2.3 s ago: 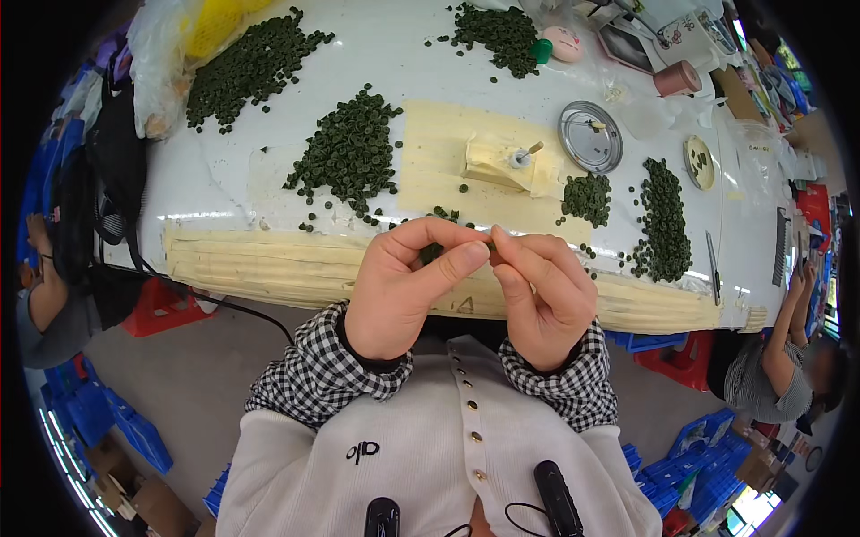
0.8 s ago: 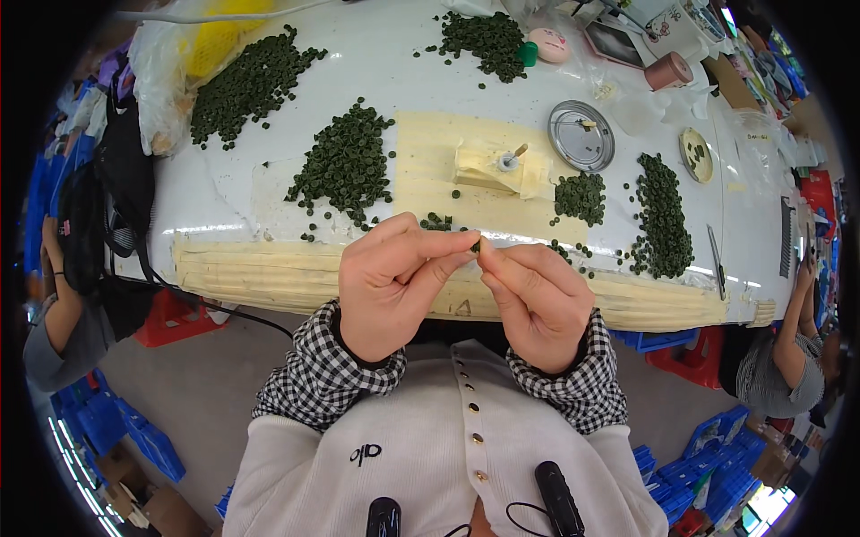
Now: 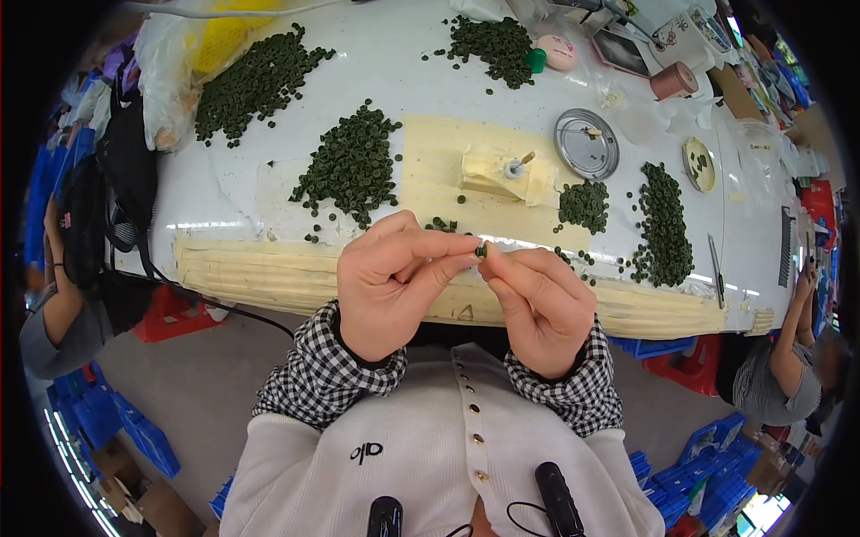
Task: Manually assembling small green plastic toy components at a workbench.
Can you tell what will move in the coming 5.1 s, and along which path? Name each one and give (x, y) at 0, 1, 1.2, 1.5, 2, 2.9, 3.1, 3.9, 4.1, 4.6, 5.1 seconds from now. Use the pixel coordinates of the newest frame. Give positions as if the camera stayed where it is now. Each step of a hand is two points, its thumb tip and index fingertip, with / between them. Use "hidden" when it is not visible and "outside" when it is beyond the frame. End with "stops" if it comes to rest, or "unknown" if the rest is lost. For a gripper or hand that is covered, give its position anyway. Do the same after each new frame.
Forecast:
needle applicator with wooden handle: (525, 158) (525, 158) (525, 157) (540, 179) (522, 191) (513, 158) stops
small green plastic component: (481, 251) (487, 188) (485, 191) (487, 198) (490, 202) (484, 196) (485, 194) (472, 235) (459, 230) hidden hidden
left hand: (463, 263)/(467, 238) (471, 201)/(472, 177) (468, 203)/(473, 182) (469, 209)/(474, 188) (472, 212)/(474, 193) (463, 207)/(469, 185) (463, 207)/(468, 184) (455, 244)/(458, 230) (447, 242)/(445, 232) (388, 193)/(418, 181) (417, 209)/(462, 206)
right hand: (489, 283)/(488, 245) (555, 175)/(567, 152) (533, 168)/(540, 154) (556, 182)/(569, 169) (540, 186)/(535, 178) (531, 200)/(536, 178) (509, 229)/(502, 187) (557, 242)/(560, 228) (557, 267)/(564, 260) (530, 260)/(537, 253) (531, 259)/(530, 244)

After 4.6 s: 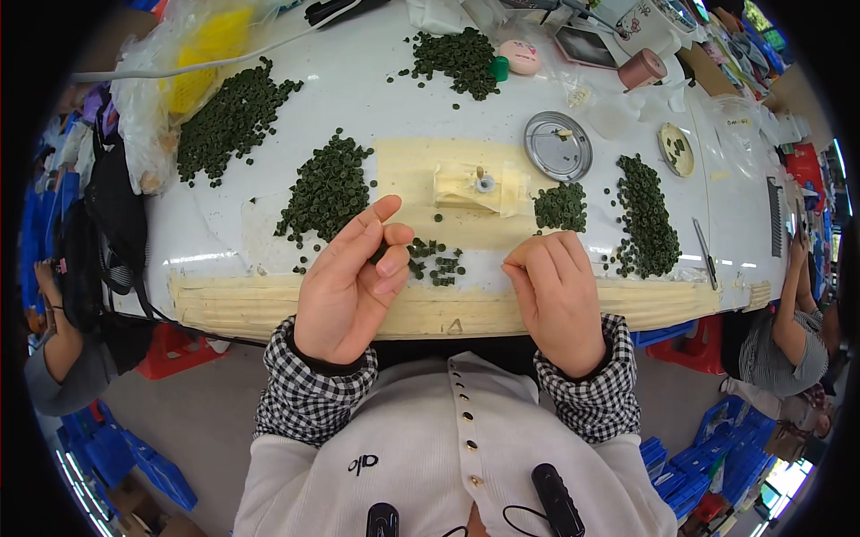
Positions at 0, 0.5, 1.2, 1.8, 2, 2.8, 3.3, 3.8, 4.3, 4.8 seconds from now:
small green plastic component: hidden hidden (440, 249) (440, 256) (446, 263) (472, 271) (474, 270) (477, 270) (471, 266) (467, 266)
small green plastic disc: hidden hidden (503, 265) (501, 267) (499, 265) (479, 271) (478, 270) (478, 270) (473, 266) (469, 266)
left hand: (366, 221)/(394, 205) (396, 233)/(439, 224) (425, 251)/(446, 236) (420, 257)/(441, 239) (428, 267)/(446, 250) (458, 274)/(467, 259) (460, 276)/(467, 261) (463, 277)/(467, 255) (456, 280)/(458, 251) (450, 274)/(456, 253)
right hand: (513, 269)/(518, 261) (512, 269)/(509, 254) (516, 262)/(493, 248) (510, 270)/(498, 251) (504, 275)/(495, 254) (480, 288)/(478, 264) (481, 284)/(479, 264) (480, 285)/(479, 254) (478, 290)/(475, 256) (477, 291)/(474, 259)

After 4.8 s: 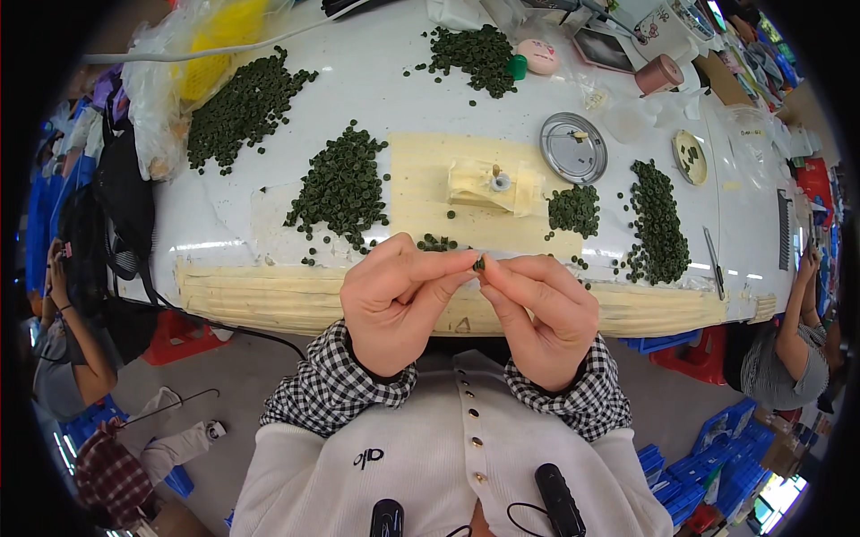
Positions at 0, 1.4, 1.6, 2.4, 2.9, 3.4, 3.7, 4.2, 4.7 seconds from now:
needle applicator with wooden handle: (497, 172) (497, 172) (491, 166) (491, 257) (528, 193) (496, 172) stops
small green plastic component: (478, 264) (464, 250) (462, 248) (467, 254) (470, 257) (457, 250) (460, 250) (471, 256) (465, 259)
small green plastic disc: (481, 264) (467, 250) (465, 248) (470, 253) (472, 257) (460, 250) (463, 250) (472, 256) (466, 259)
left hand: (461, 272)/(469, 251) (450, 262)/(451, 237) (447, 261)/(448, 238) unknown
right hand: (488, 290)/(486, 258) (509, 175)/(512, 152) (507, 175)/(510, 162) (503, 244)/(515, 230) (533, 187)/(547, 185) (515, 216)/(520, 196) (487, 289)/(473, 248) (496, 289)/(489, 247) (539, 284)/(544, 274)

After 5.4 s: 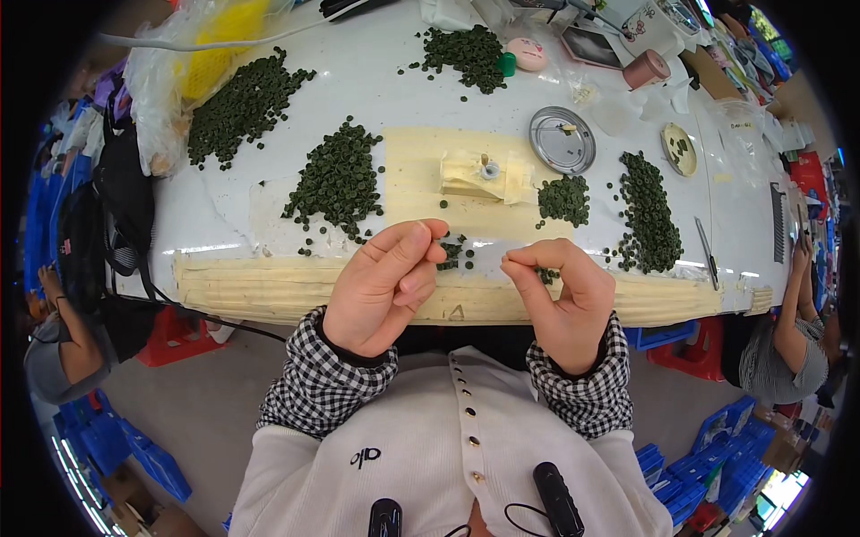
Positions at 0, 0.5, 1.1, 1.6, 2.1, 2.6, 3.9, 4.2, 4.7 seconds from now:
small green plastic component: hidden (457, 248) (461, 251) (472, 254) (473, 255) (468, 254) (463, 256) (464, 255) (459, 236)
left hand: (410, 231)/(439, 228) (440, 254)/(461, 236) (449, 256)/(458, 236) (459, 270)/(462, 246) (463, 271)/(460, 254) (456, 267)/(459, 247) (454, 267)/(458, 250) (452, 265)/(457, 247) (454, 248)/(452, 227)
right hand: (511, 267)/(517, 257) (492, 265)/(495, 253) (490, 259)/(497, 249) (479, 261)/(485, 251) (482, 267)/(483, 247) (481, 280)/(476, 251) (475, 286)/(467, 258) (478, 281)/(469, 254) (519, 196)/(527, 172)

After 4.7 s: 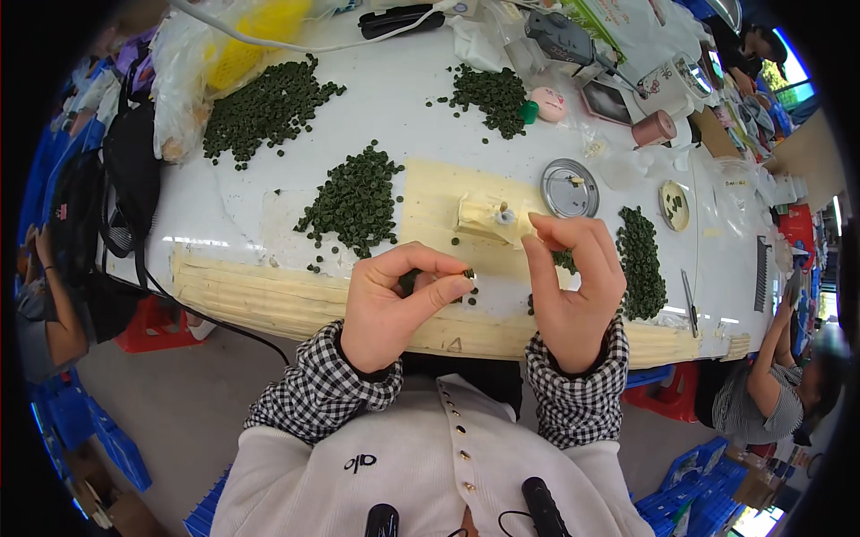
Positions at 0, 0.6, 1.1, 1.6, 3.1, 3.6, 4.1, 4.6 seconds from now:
needle applicator with wooden handle: (504, 208) (519, 255) (505, 271) (527, 207) (505, 205) stops
small green plastic component: (469, 274) (467, 270) (469, 277) (467, 278) (466, 286) (447, 268) hidden hidden
left hand: (463, 285)/(463, 265) (453, 287)/(455, 265) (460, 291)/(462, 269) (456, 294)/(458, 273) (453, 298)/(456, 277) (430, 276)/(431, 262) (391, 242)/(418, 240) (427, 251)/(457, 260)
right hand: (528, 243)/(539, 223) (540, 250)/(549, 236) (504, 269)/(509, 257) (541, 206)/(548, 200) (541, 288)/(543, 272) (525, 299)/(534, 296) (520, 300)/(531, 296) (516, 300)/(517, 282)

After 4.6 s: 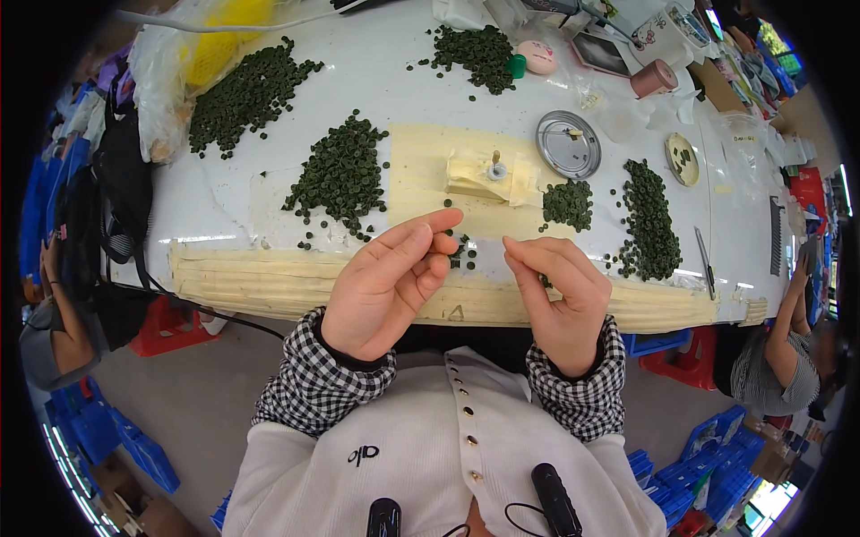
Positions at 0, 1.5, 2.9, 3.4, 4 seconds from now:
small green plastic component: hidden (462, 247) (478, 255) (477, 254) (486, 269)
left hand: (416, 215)/(451, 222) (443, 254)/(458, 238) (457, 242)/(472, 266) (464, 251)/(468, 270) (472, 281)/(474, 259)
right hand: (518, 261)/(516, 242) (503, 267)/(496, 248) (486, 276)/(486, 250) (487, 280)/(484, 257) (490, 279)/(492, 260)

